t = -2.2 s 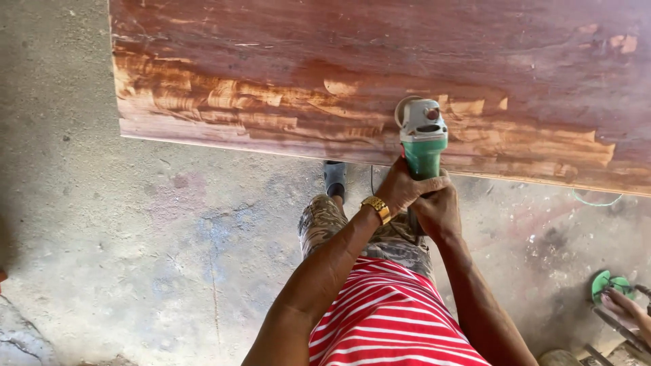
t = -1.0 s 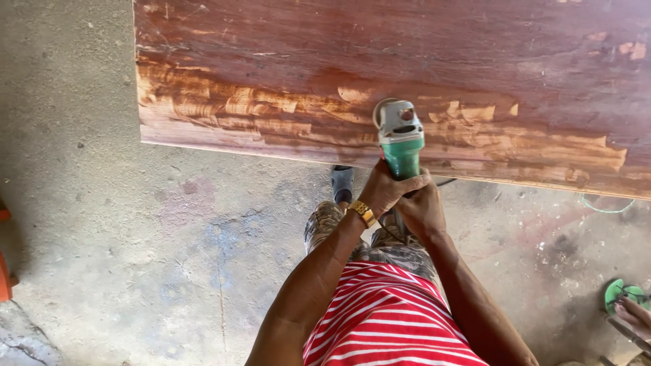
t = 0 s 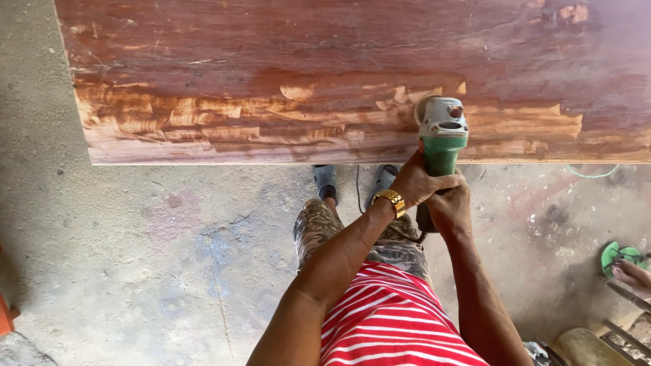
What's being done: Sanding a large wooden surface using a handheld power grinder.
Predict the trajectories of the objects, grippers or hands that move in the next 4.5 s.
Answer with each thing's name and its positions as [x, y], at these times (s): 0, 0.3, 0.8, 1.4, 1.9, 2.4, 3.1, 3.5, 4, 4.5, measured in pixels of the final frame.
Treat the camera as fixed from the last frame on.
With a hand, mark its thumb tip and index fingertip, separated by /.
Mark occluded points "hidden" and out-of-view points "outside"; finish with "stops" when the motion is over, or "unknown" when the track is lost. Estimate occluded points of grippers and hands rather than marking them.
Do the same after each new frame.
green and silver angle grinder: [442, 148] [455, 154] [398, 162] [457, 163] [424, 169] [372, 165] [428, 169] [470, 174] [527, 188] [463, 167]
left hand: [460, 180]/[449, 158] [472, 189]/[458, 161] [420, 194]/[411, 175] [472, 196]/[456, 167] [440, 209]/[429, 188] [396, 193]/[390, 178] [446, 201]/[432, 172] [489, 208]/[472, 180] [544, 223]/[520, 190] [487, 199]/[471, 174]
right hand: [422, 183]/[428, 172] [431, 189]/[439, 178] [390, 200]/[397, 185] [435, 196]/[441, 186] [406, 205]/[416, 195] [364, 201]/[377, 189] [412, 204]/[420, 193] [453, 210]/[461, 202] [507, 219]/[510, 212] [451, 204]/[459, 196]

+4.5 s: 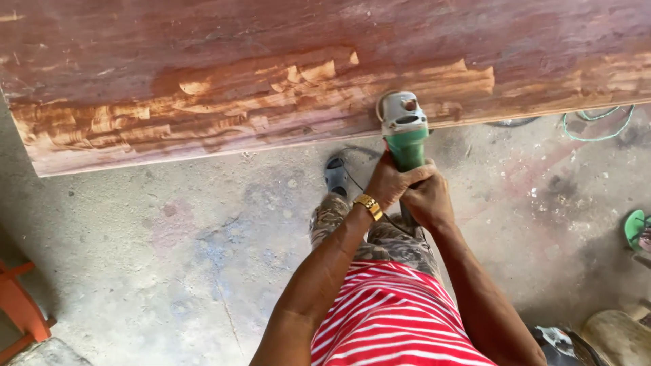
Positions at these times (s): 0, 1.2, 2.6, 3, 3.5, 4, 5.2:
green and silver angle grinder: [406, 142] [536, 141] [448, 132] [508, 120] [560, 123] [514, 116] [392, 130]
left hand: [431, 172]/[418, 150] [561, 172]/[536, 150] [479, 156]/[456, 135] [536, 149]/[503, 121] [590, 155]/[546, 121] [542, 146]/[508, 119] [425, 148]/[406, 128]
right hand: [397, 182]/[409, 173] [516, 178]/[523, 173] [446, 171]/[455, 157] [497, 158]/[503, 147] [538, 161]/[550, 148] [499, 155]/[508, 139] [396, 172]/[404, 147]

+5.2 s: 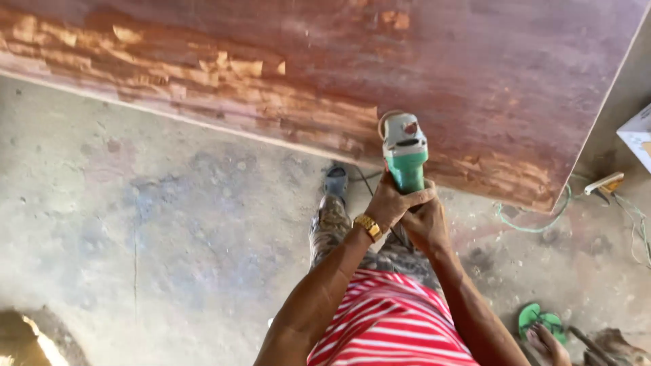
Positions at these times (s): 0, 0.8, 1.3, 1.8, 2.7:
green and silver angle grinder: [407, 164] [483, 183] [440, 163] [423, 163] [582, 218]
left hand: [431, 191]/[419, 166] [500, 218]/[485, 184] [459, 196]/[446, 164] [447, 195]/[438, 173] [601, 256]/[586, 220]
right hand: [397, 202]/[411, 183] [459, 215]/[474, 204] [420, 201]/[437, 188] [412, 203]/[425, 190] [553, 249]/[566, 238]

